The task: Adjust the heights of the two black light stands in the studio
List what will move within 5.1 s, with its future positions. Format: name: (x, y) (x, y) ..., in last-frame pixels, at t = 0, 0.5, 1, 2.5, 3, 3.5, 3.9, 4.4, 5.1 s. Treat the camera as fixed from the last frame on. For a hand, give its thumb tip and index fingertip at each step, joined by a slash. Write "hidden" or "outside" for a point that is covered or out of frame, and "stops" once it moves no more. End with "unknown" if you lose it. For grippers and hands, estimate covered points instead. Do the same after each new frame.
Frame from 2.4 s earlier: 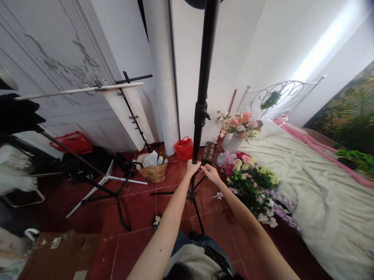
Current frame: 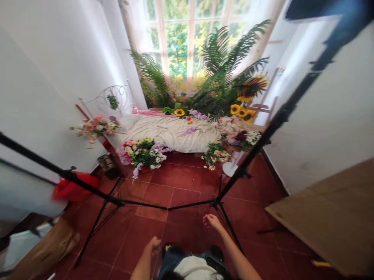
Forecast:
black light stand with red-labelled LED light: (266, 136) (266, 136) (271, 140) (251, 157) (259, 160) stops
right hand: (204, 213)/(205, 218) (265, 173)/(259, 180) (265, 174)/(269, 183) (268, 188)/(270, 192) (268, 179)/(267, 182) (264, 176)/(261, 178) (265, 173)/(265, 181) (268, 173)/(263, 181) (259, 175)/(260, 177)

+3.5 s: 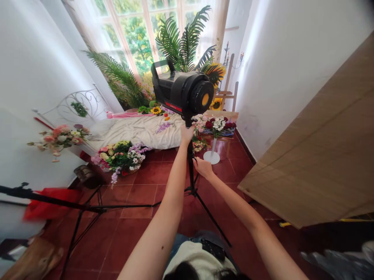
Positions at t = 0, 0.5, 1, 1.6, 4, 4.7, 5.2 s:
black light stand with round glossy head: (40, 197) (40, 197) (40, 197) (40, 197) (40, 197) outside outside
left hand: (195, 125)/(192, 130) (194, 125)/(191, 130) (194, 125)/(192, 130) (194, 125)/(192, 130) outside outside outside
right hand: (194, 160)/(197, 162) (197, 157)/(197, 164) (196, 157)/(196, 165) (193, 160)/(197, 162) (51, 215)/(57, 214) (1, 191)/(1, 190) unknown

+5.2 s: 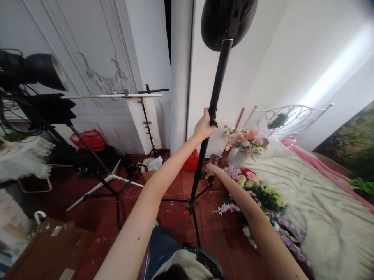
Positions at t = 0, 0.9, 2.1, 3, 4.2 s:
black light stand with round glossy head: (204, 148) (204, 150) (205, 148) (205, 147) (201, 160)
left hand: (215, 123)/(213, 110) (214, 122)/(214, 110) (213, 123)/(214, 110) (211, 137)/(209, 128) (205, 162)/(202, 157)

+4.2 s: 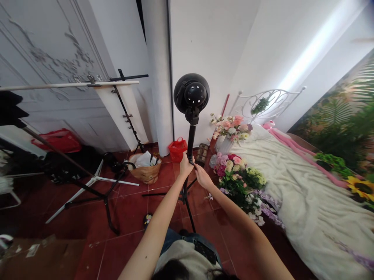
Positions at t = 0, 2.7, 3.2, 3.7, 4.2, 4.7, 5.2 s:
right hand: (197, 171)/(194, 163) outside outside unknown

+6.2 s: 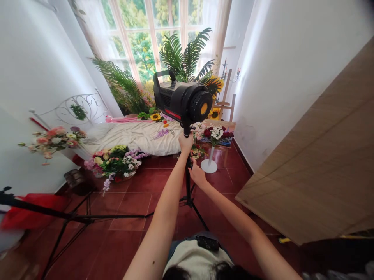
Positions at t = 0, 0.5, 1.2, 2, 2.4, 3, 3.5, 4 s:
black light stand with red-labelled LED light: (188, 154) (188, 155) (188, 156) (187, 144) (187, 142) (188, 130) stops
left hand: (191, 132)/(192, 137) (191, 132)/(191, 137) (191, 132)/(191, 137) (181, 150)/(182, 150) (192, 160)/(190, 155) (192, 157)/(191, 157) (192, 154)/(191, 155) (193, 154)/(191, 154)
right hand: (190, 168)/(191, 159) (194, 164)/(192, 165) (191, 169)/(192, 160) (178, 155)/(183, 157) (178, 151)/(183, 152) (176, 134)/(181, 137) (175, 123)/(180, 126) (182, 134)/(184, 127)

